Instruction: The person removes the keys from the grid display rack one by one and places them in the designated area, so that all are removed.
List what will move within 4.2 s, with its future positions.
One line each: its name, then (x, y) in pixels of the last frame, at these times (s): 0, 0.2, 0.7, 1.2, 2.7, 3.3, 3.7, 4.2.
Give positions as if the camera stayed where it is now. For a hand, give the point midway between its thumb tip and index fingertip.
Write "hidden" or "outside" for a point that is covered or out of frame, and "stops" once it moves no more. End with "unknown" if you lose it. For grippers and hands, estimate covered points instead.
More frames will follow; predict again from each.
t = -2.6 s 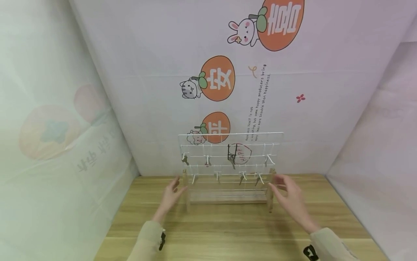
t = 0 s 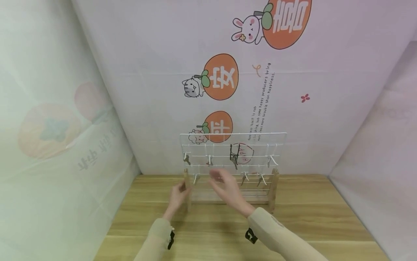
silver key: (187, 159) (187, 159) (187, 159) (187, 159) (183, 162) (183, 165) stops
right hand: (213, 177) (209, 177) (199, 171) (193, 164) (189, 160) (189, 162) stops

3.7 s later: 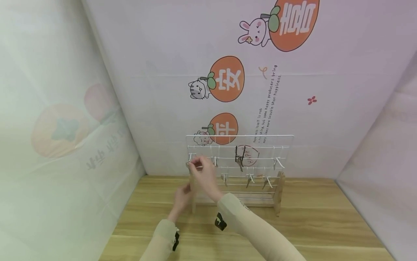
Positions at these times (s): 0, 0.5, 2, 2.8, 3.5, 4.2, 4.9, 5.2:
silver key: (188, 165) (186, 168) (204, 199) (206, 215) (207, 222) stops
right hand: (194, 164) (193, 165) (212, 194) (214, 212) (215, 218) stops

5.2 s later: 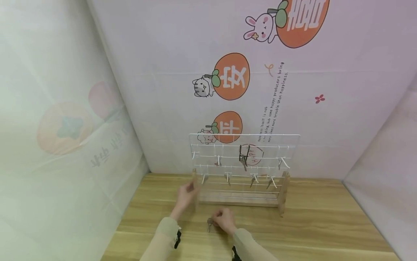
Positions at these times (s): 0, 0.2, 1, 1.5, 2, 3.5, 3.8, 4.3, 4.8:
right hand: (217, 218) (218, 219) (220, 213) (221, 205) (223, 192) (224, 161) stops

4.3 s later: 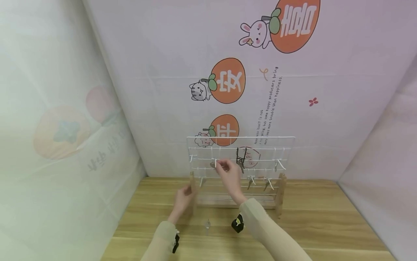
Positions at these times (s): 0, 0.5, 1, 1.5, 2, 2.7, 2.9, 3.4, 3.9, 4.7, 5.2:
silver key: (213, 165) (214, 168) (214, 170) (214, 171) (214, 174) (214, 180) (215, 186) (214, 202) (216, 209) (217, 220) (217, 224)
right hand: (220, 164) (220, 165) (220, 167) (221, 167) (221, 169) (222, 177) (222, 182) (222, 196) (223, 205) (223, 216) (223, 219)

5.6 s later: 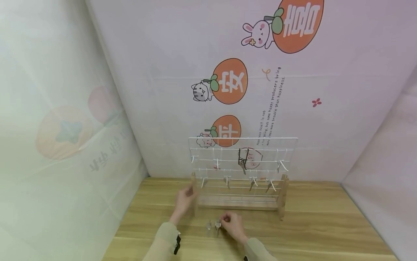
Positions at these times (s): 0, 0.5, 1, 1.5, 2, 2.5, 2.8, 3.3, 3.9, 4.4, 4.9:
right hand: (224, 221) (223, 222) (223, 222) (223, 223) (225, 223) (227, 215) (231, 208) (240, 192) (250, 172) (249, 165) (249, 163)

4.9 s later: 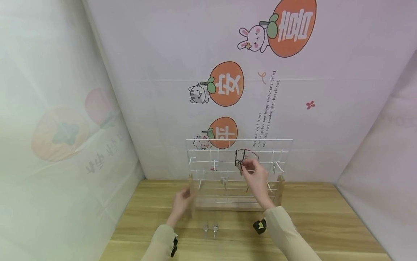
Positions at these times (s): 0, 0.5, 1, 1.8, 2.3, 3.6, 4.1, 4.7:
silver key: (240, 168) (239, 168) (239, 171) (239, 174) (240, 174) (238, 189) (234, 205) (231, 216)
right hand: (245, 165) (245, 165) (247, 165) (246, 167) (246, 169) (245, 184) (241, 199) (236, 211)

